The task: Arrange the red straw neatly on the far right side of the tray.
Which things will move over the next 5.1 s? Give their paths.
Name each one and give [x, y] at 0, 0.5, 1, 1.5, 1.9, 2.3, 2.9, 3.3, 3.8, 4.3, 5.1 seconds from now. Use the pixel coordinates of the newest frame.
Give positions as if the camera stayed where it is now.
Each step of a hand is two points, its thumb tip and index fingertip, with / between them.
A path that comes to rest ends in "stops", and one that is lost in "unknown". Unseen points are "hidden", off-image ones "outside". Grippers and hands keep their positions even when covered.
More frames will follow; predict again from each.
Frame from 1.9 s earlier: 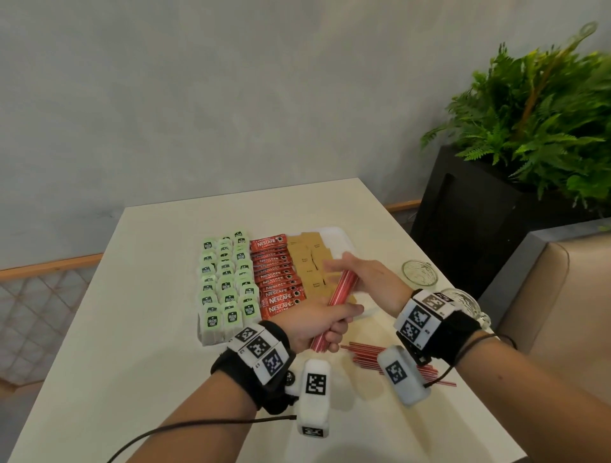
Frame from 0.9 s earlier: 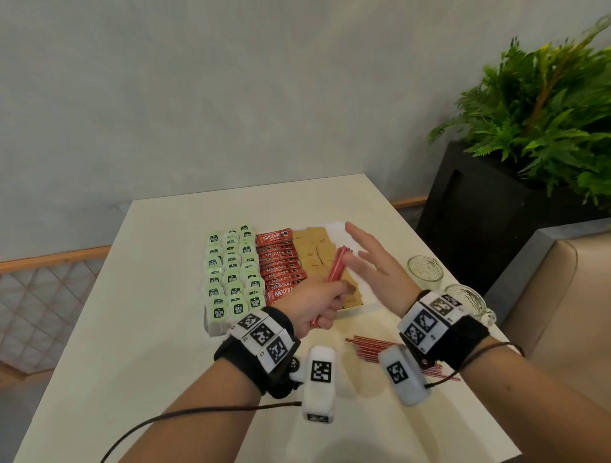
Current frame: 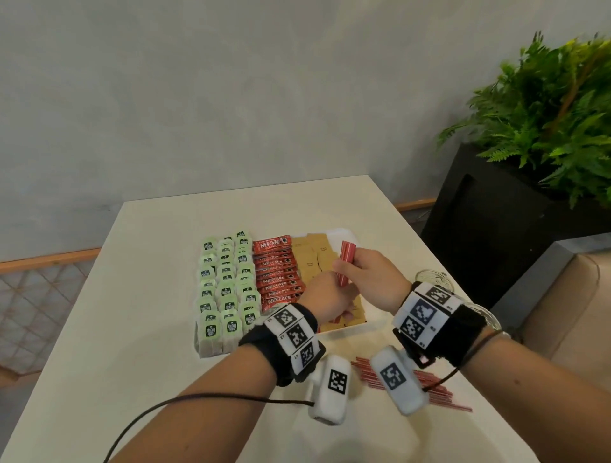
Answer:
bundle of red straws: [345, 269] [357, 247] [349, 250] [349, 257] stops
left hand: [353, 288]/[354, 303] [363, 248]/[352, 246] [345, 256]/[348, 264] [347, 266]/[345, 253] [358, 281]/[340, 248] [354, 285]/[340, 247] [358, 279]/[349, 245] [362, 305]/[361, 273] [400, 398]/[396, 365] [400, 393]/[399, 374] [385, 375]/[387, 365]
right hand: [332, 261]/[344, 277] [351, 234]/[358, 242] [340, 238]/[353, 245] [367, 256]/[356, 242] [358, 267]/[351, 243] [362, 287]/[362, 246] [363, 279]/[355, 244] [394, 322]/[389, 289] [421, 416]/[418, 373] [421, 404]/[424, 393] [401, 385]/[410, 376]

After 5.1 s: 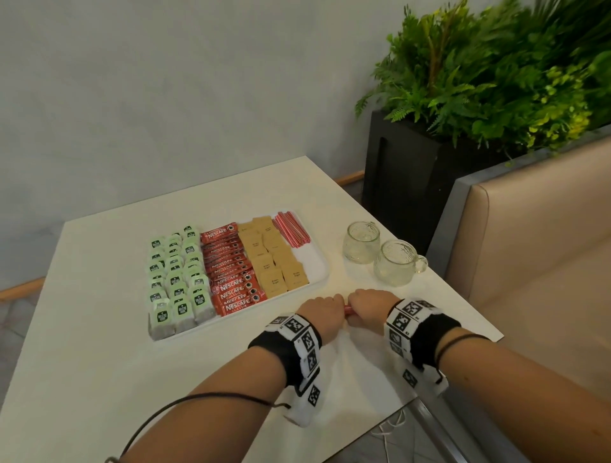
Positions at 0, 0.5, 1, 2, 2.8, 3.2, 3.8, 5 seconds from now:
bundle of red straws: [347, 310] [294, 218] [229, 190] [258, 204] [284, 198] [288, 210] [292, 232] [311, 260]
left hand: [332, 311]/[334, 305] [299, 226]/[301, 238] [234, 170]/[241, 178] [276, 200]/[270, 212] [238, 207]/[250, 216] [281, 208]/[276, 228] [302, 236]/[294, 251] [318, 265]/[289, 231]
right hand: [346, 317]/[355, 310] [283, 181]/[288, 169] [242, 244]/[222, 148] [255, 154]/[249, 167] [306, 174]/[317, 193] [293, 185]/[307, 201] [283, 181]/[281, 190] [298, 246]/[306, 252]

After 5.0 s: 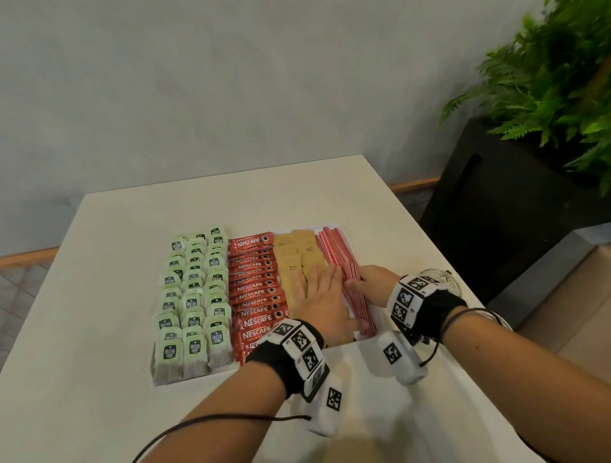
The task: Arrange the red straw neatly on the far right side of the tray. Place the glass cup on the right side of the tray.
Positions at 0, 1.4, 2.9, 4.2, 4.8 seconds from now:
bundle of red straws: [359, 304] [355, 304] [325, 277] stops
white tray of tea bags and sachets: [262, 298] [262, 298] [234, 279] [238, 283] [238, 283]
clear glass cup: [441, 284] [441, 284] [441, 284] [434, 299] [380, 255]
clear glass cup: [492, 323] [492, 323] [492, 323] [410, 346] [307, 273]
left hand: [369, 317]/[337, 260] [365, 322]/[337, 270] [231, 343]/[159, 284] [441, 388]/[411, 322] [335, 291]/[306, 247]
right hand: [345, 282]/[352, 288] [355, 302]/[352, 272] [284, 337]/[316, 242] [437, 325]/[453, 282] [372, 266]/[393, 232]

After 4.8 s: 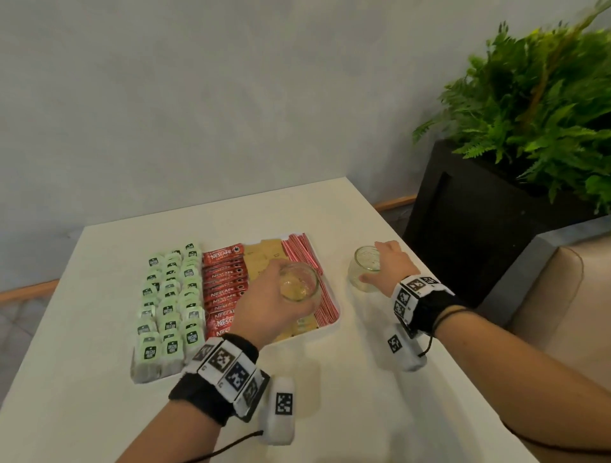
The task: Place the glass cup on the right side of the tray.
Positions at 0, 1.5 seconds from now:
clear glass cup: [367, 268] [343, 242]
clear glass cup: [299, 288] [365, 281]
left hand: [324, 301]/[296, 263] [371, 287]/[347, 266]
right hand: [359, 278]/[376, 246] [375, 260]/[373, 272]

